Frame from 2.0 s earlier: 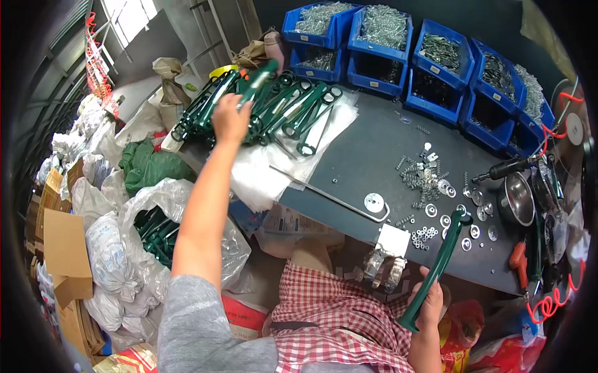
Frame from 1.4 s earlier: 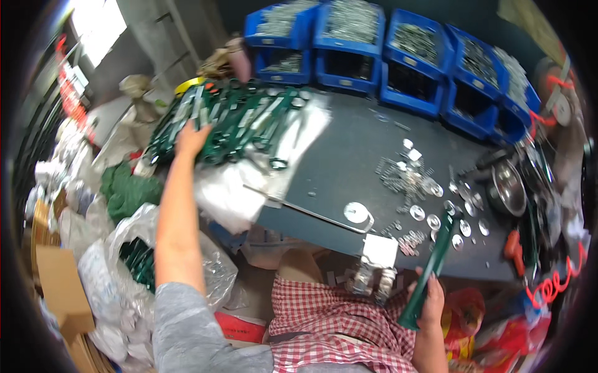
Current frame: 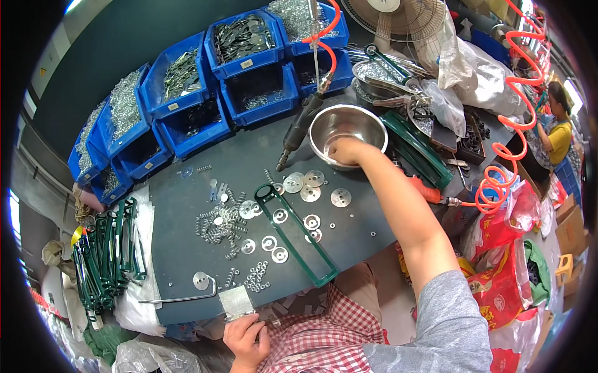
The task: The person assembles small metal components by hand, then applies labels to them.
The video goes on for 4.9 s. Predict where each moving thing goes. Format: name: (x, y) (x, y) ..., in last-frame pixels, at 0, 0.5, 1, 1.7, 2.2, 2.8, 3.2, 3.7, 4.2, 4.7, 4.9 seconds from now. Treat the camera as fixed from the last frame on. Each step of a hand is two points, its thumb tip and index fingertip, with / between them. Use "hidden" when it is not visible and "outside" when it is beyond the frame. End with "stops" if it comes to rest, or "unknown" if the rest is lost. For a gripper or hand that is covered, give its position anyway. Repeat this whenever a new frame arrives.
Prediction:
small translucent plastic bag: (445, 106) (445, 106) (440, 102) (452, 114) (454, 106) (469, 108) hidden hidden hidden hidden hidden
left hand: (263, 329)/(261, 325) (261, 332)/(259, 327) (325, 253)/(337, 247) (440, 104)/(438, 105) (440, 80)/(444, 83) (440, 90)/(444, 94) (447, 105)/(451, 106) (453, 114)/(452, 108) (382, 243)/(387, 230) (290, 303)/(288, 298) (291, 299)/(288, 296)
right hand: (331, 158)/(332, 157) (391, 126)/(391, 124) (456, 105)/(457, 103) (465, 135)/(463, 132) (447, 100)/(446, 99) unknown

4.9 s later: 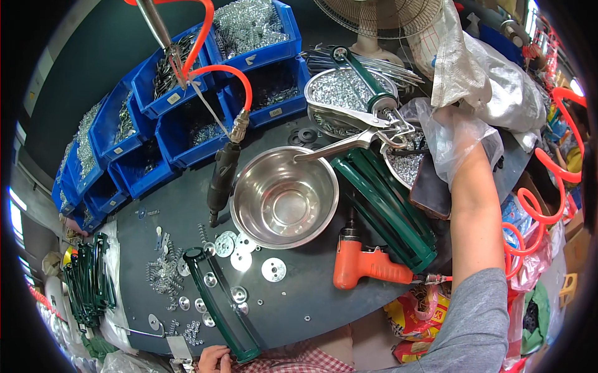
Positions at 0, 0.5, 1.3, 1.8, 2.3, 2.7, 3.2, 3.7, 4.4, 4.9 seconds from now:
stack of green and white labels: hidden hidden hidden hidden hidden hidden (459, 171) outside (183, 366) (204, 337)
left hand: (226, 356)/(225, 352) (220, 350)/(220, 346) (222, 349)/(222, 345) (222, 349)/(223, 345) (223, 350)/(224, 345) (223, 346)/(225, 343) (224, 341)/(226, 338) outside/(200, 348) (167, 345)/(173, 346) (180, 309)/(187, 308)

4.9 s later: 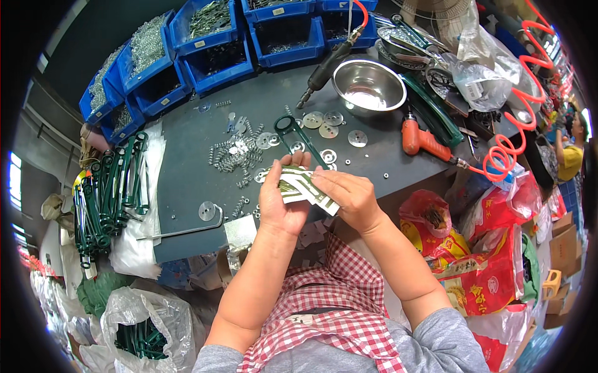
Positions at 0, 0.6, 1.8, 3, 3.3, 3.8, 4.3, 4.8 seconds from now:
stack of green and white labels: (304, 187) (268, 164) (290, 285) (280, 313) (281, 315) (285, 319) (280, 326) (285, 322)
green and white sticker label: hidden hidden hidden hidden hidden (277, 329) (286, 345) (279, 335)
left hand: (276, 162)/(289, 158) (249, 151)/(259, 142) (304, 300)/(317, 295) (261, 332)/(274, 321) (261, 329)/(257, 322) (252, 336)/(254, 330) (264, 343)/(259, 338) (270, 338)/(254, 334)
right hand: (326, 190)/(318, 179) (365, 136)/(362, 123) (310, 294)/(295, 270) (271, 321)/(267, 307) (277, 322)/(273, 309) (285, 326)/(277, 309) (275, 334)/(271, 322) (276, 332)/(273, 323)

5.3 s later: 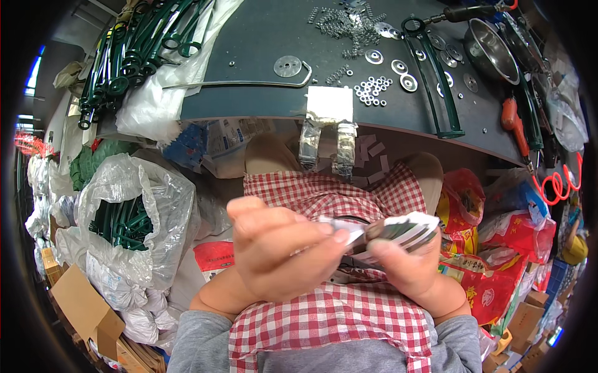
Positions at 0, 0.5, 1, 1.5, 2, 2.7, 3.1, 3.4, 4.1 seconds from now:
stack of green and white labels: (400, 233) (383, 195) (365, 198) (362, 216) (360, 227) (353, 250) (357, 248) (365, 238) (373, 238)
green and white sticker label: (335, 233) (168, 175) (187, 139) (198, 134) stops
green and white sticker label: hidden hidden hidden hidden hidden (320, 287) (317, 279) (324, 260) (324, 244)
left hand: (338, 240)/(342, 236) (207, 171)/(211, 167) (201, 114)/(201, 122) (187, 123)/(195, 130) (317, 244)/(315, 230) (306, 281)/(312, 272) (309, 276)/(309, 268) (307, 244)/(309, 235) (325, 255)/(313, 229)
right hand: (375, 241)/(372, 219) (355, 208)/(360, 193) (343, 206)/(346, 195) (334, 231)/(337, 217) (334, 242)/(338, 210) (335, 275)/(330, 256) (335, 272)/(330, 253) (343, 251)/(343, 237) (343, 250)/(339, 239)

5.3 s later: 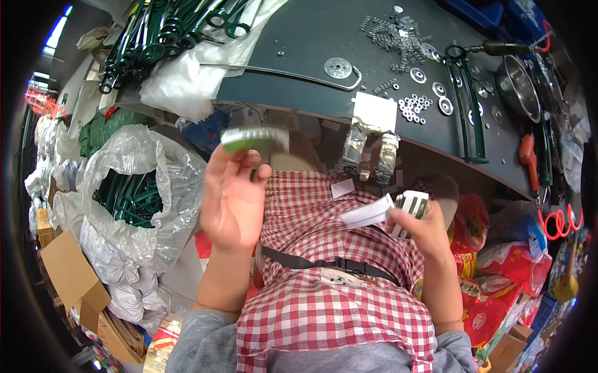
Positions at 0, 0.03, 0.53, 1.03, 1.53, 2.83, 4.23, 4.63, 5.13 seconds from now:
stack of green and white labels: (408, 209) (406, 211) (360, 162) (259, 91) (261, 91) (335, 103) (320, 135) (332, 163) (331, 200)
green and white sticker label: hidden hidden hidden hidden hidden (233, 126) (224, 109) (212, 108) (212, 108)
green and white sticker label: (255, 140) (255, 130) (226, 105) (241, 111) stops
left hand: (222, 192)/(233, 158) (215, 174)/(233, 145) (216, 144)/(217, 117) (247, 142)/(240, 120) (249, 144)/(239, 122) (229, 110)/(230, 109) (232, 99)/(215, 100) (203, 109)/(197, 114) (315, 197)/(320, 164)
right hand: (391, 209)/(389, 209) (390, 214)/(389, 213) (339, 175)/(339, 170) (256, 100)/(265, 93) (260, 98)/(269, 93) (312, 112)/(308, 106) (298, 147)/(295, 139) (313, 170)/(309, 156) (326, 236)/(321, 152)

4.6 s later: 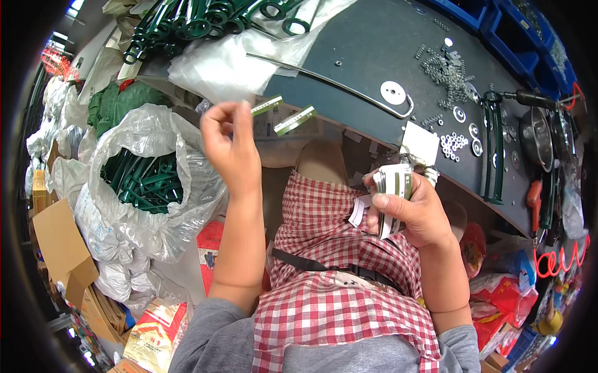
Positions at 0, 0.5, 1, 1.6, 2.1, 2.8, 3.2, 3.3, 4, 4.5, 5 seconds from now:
stack of green and white labels: (392, 194) (392, 231) (407, 239) (437, 236) (444, 236) (426, 238) (417, 239) (417, 239) (412, 246) (408, 248) (406, 256)
left hand: (257, 107)/(247, 110) (382, 228)/(386, 195) (399, 242)/(402, 220) (390, 241)/(396, 213) (393, 258)/(403, 229) (410, 243)/(409, 225) (402, 233)/(403, 221) (398, 231)/(401, 219) (399, 232)/(397, 224) (394, 235)/(394, 227) (400, 242)/(403, 231)
right hand: (377, 199)/(369, 182) (379, 262)/(390, 185) (391, 257)/(379, 235) (416, 240)/(412, 223) (428, 241)/(422, 224) (414, 256)/(417, 227) (434, 238)/(411, 229) (437, 233)/(411, 227) (440, 241)/(407, 228) (435, 244)/(419, 219) (435, 253)/(410, 242)

